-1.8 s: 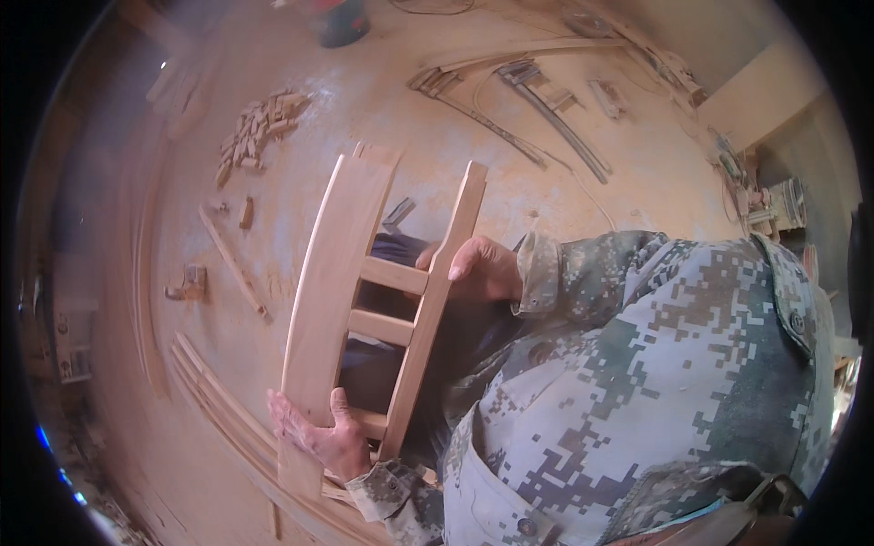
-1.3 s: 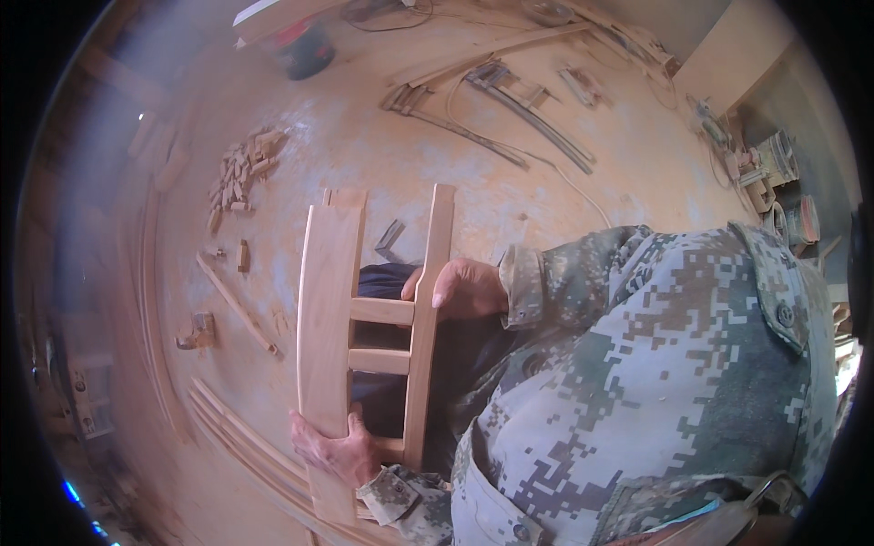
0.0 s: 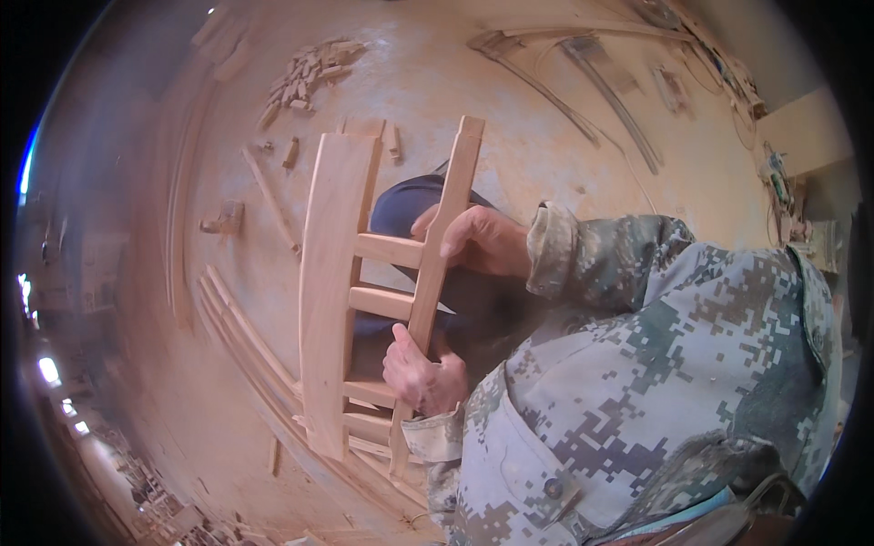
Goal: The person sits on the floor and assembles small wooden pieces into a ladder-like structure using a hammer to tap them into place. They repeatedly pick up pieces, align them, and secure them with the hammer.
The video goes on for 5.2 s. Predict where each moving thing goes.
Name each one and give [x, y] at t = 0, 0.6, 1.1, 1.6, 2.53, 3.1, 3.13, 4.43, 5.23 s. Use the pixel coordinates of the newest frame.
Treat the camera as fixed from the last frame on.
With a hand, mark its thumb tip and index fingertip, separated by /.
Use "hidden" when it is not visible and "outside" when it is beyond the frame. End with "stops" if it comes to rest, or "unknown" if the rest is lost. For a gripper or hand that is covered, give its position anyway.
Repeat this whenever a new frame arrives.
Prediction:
ladder-like wooden frame: [380, 293] [284, 282] [350, 292] [345, 288] [393, 357] [422, 339] [433, 337] [526, 440] hidden
hammer with wooden handle: hidden [418, 289] [479, 283] [373, 290] [291, 500] hidden hidden hidden [427, 343]
left hand: [441, 339]/[397, 326] [310, 336]/[307, 333] [359, 343]/[352, 346] [360, 332]/[348, 335] [382, 330]/[372, 331] [433, 320]/[428, 319] [441, 320]/[435, 320] [501, 379]/[503, 389] [499, 411]/[490, 422]
right hand: [447, 247]/[419, 237] [431, 275]/[424, 270] [514, 309]/[522, 311] [451, 285]/[458, 273] [397, 294]/[384, 283] [516, 257]/[514, 253] [519, 256]/[518, 251] [452, 231]/[441, 227] [499, 269]/[475, 252]

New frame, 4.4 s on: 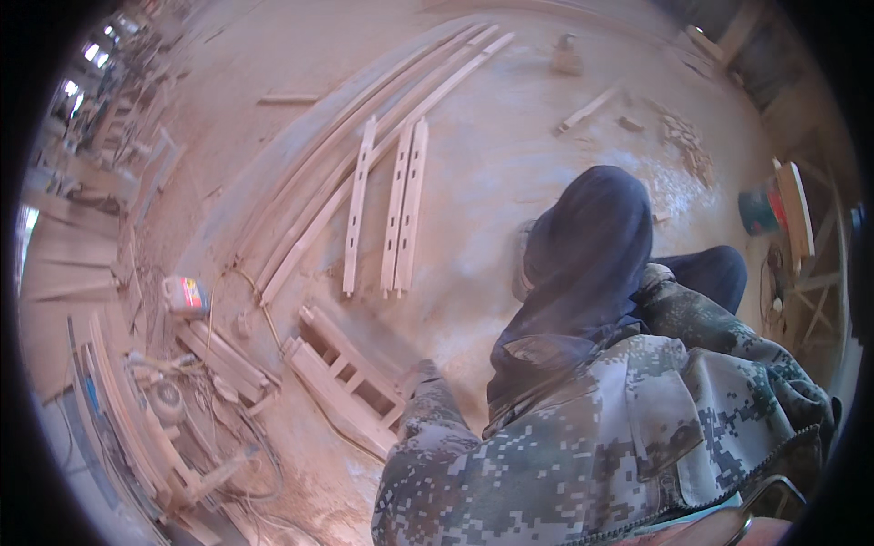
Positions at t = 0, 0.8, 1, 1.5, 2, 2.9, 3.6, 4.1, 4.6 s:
hammer with wooden handle: hidden [633, 256] [620, 289] [590, 310] [671, 261] stops
wide mortised wooden rail: [412, 205] [412, 205] [418, 247] [420, 247] [515, 270] [639, 213] [632, 167] stops
short tenoned wooden block: [664, 246] [664, 246] [664, 246] [664, 246] [664, 246] [672, 247] [764, 222] stops
bunch of short tenoned blocks: [686, 143] [686, 143] [686, 143] [686, 143] [686, 143] [686, 143] [696, 140] [683, 160] [653, 137]
left hand: [438, 353]/[421, 356] [409, 352]/[392, 342] [406, 348]/[391, 334] [408, 345]/[395, 327] [406, 346]/[395, 327] [538, 255]/[528, 233] [557, 227]/[528, 165] [561, 225]/[530, 167] [564, 226]/[533, 165]
right hand: [608, 294]/[606, 284] [580, 339]/[587, 316] [568, 383]/[572, 363] [555, 386]/[549, 378] [641, 299]/[655, 299] [622, 307]/[624, 271] [696, 151]/[707, 154] [680, 182]/[693, 175] [642, 123]/[654, 114]

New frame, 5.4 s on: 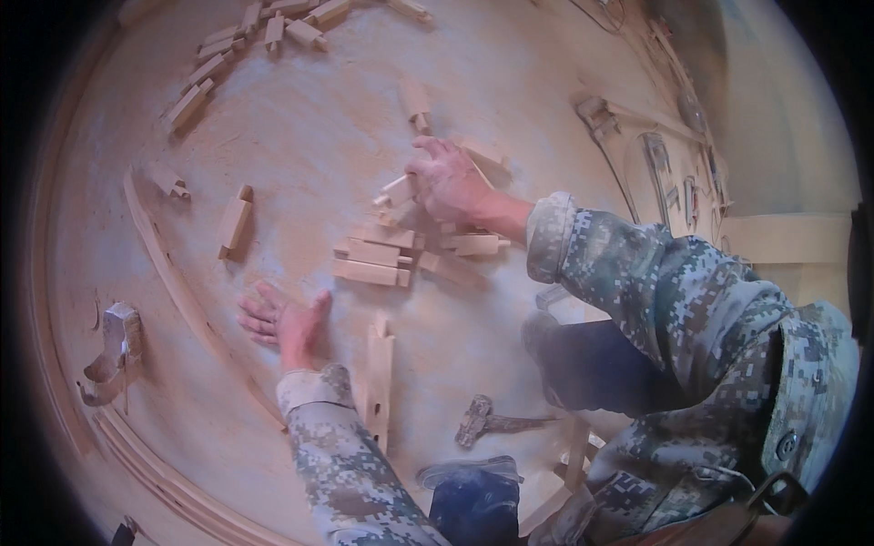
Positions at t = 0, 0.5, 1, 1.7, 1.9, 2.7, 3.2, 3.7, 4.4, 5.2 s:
hammer with wooden handle: [489, 423] [489, 423] [444, 349] [406, 283] [399, 269] [433, 311] [442, 315] [446, 325] [437, 327] hidden
wide mortised wooden rail: [378, 386] [378, 386] [378, 386] [378, 386] [378, 386] [378, 386] [300, 276] [167, 341] [179, 376] [179, 376]
narrow mortised wooden rail: [191, 311] [191, 311] [191, 311] [191, 311] [191, 311] [191, 311] [191, 311] [191, 311] [230, 159] [335, 241]
bunch of short tenoned blocks: [430, 205] [486, 90] stops
short tenoned wooden block: [397, 191] [326, 154] [454, 518] [253, 491] [173, 426] [217, 303] [166, 248] stops
left hand: [322, 300]/[255, 290] [178, 387]/[152, 370] [310, 322]/[197, 225] [212, 404]/[171, 351] [169, 393]/[148, 355] [251, 306]/[215, 302] [302, 322]/[283, 310] [205, 357]/[180, 356] [284, 305]/[281, 287] [338, 432]/[320, 440]
right hand: [418, 192]/[403, 173] [338, 153]/[330, 181] [375, 343]/[278, 278] [359, 292]/[352, 312] [421, 286]/[417, 289] [459, 333]/[464, 328] [468, 299]/[468, 295] [461, 297]/[460, 295] [456, 290]/[453, 286] [334, 317]/[307, 285]

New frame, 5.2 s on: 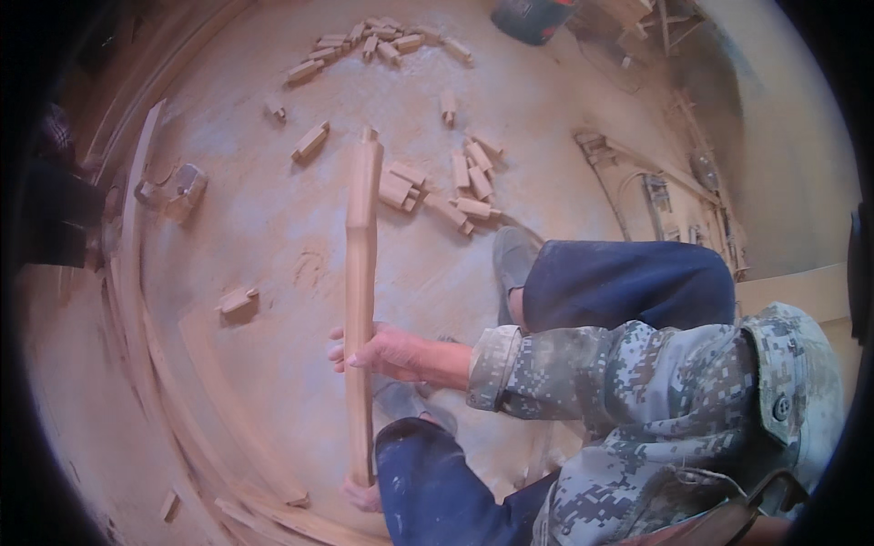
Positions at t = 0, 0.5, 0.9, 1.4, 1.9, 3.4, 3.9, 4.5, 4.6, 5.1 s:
narrow mortised wooden rail: [359, 311] [392, 329] [376, 354] [384, 368] [378, 377] [375, 362] [379, 360] [370, 353] stops
short tenoned wooden block: [395, 197] [395, 197] [395, 197] [395, 197] [395, 197] [395, 197] [391, 221] [378, 345] [375, 370] [359, 387]
left hand: [365, 469]/[348, 474] [335, 477]/[318, 484] [321, 504]/[302, 505] [341, 512]/[326, 501] [326, 518]/[325, 508] [349, 472]/[344, 472] [349, 464]/[328, 465] [369, 387]/[358, 376] [383, 381]/[364, 365] [358, 396]/[351, 381]
right hand: [351, 363]/[334, 342] [377, 360]/[357, 339] [392, 319]/[371, 320] [416, 289]/[402, 301] [405, 315]/[398, 322] [393, 310]/[396, 317] [401, 237]/[409, 217] [403, 353]/[402, 338] [405, 378]/[401, 357] [413, 393]/[402, 386]

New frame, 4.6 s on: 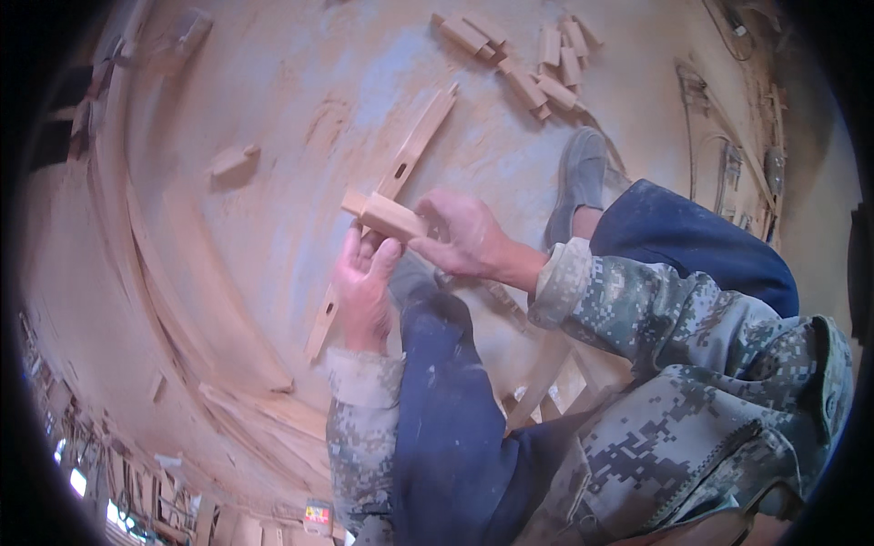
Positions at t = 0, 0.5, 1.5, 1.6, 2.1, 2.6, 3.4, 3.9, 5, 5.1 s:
hammer with wooden handle: [485, 289] [485, 289] [482, 260] [488, 257] [520, 215] [516, 216] [513, 196] [435, 181] [435, 285] [438, 299]
short tenoned wooden block: [389, 218] [359, 240] [350, 236] [355, 238] [357, 223] [361, 185] [378, 178] [383, 181] [404, 186] [401, 185]
left hand: [391, 238]/[370, 212] [353, 251]/[348, 229] [347, 252]/[328, 234] [353, 253]/[334, 235] [357, 221]/[341, 210] [363, 188]/[341, 175] [392, 182]/[364, 172] [387, 188]/[367, 176] [418, 185]/[391, 180] [415, 184]/[389, 180]
right hand: [420, 240]/[422, 211] [424, 262]/[412, 249] [500, 299]/[495, 285] [502, 298]/[494, 283] [513, 261]/[509, 257] [499, 257]/[500, 260] [496, 248]/[501, 249] [446, 237]/[445, 216] [457, 287]/[453, 262] [459, 275]/[457, 252]

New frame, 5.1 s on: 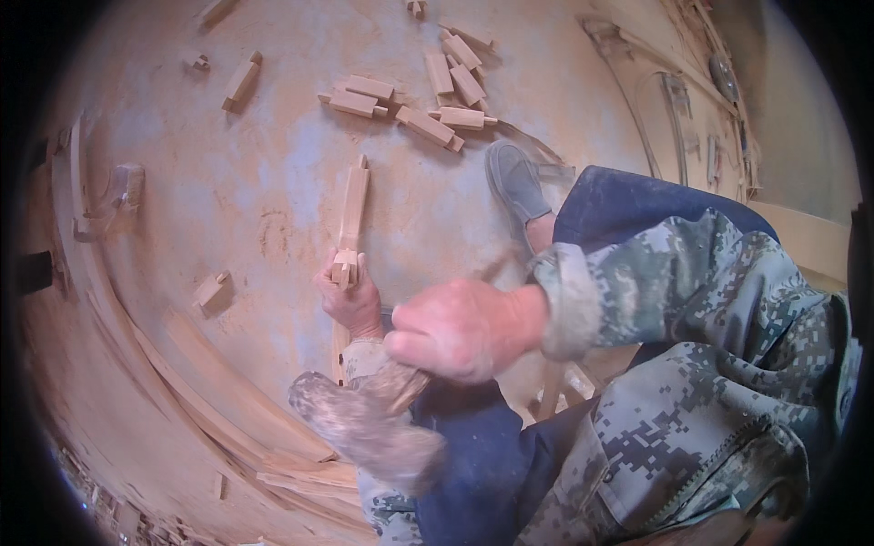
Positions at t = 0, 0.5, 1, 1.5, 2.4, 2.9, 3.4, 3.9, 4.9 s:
hammer with wooden handle: [376, 416] [424, 258] [448, 250] [448, 250] [452, 242] [444, 243] [392, 290] [353, 349] [315, 320]
short tenoned wooden block: [345, 269] [327, 275] [321, 241] stops
short tenoned wooden block: [354, 102] [354, 102] [354, 102] [323, 147] [317, 325] [304, 301] [315, 292] [319, 289] [316, 298]
left hand: [361, 258]/[336, 263] [349, 260]/[326, 266] [333, 306]/[291, 296] [321, 315]/[285, 309] [347, 314]/[316, 304] [329, 292]/[305, 286] [333, 284]/[307, 279] [329, 286]/[299, 282] [336, 291]/[311, 280]
right hand: [417, 349]/[406, 331] [455, 290]/[455, 279] [384, 143]/[389, 138] [374, 165]/[374, 173] [478, 268]/[480, 246] [464, 294]/[468, 287] [447, 319]/[435, 293] [425, 329]/[413, 317] [403, 298]/[396, 280]

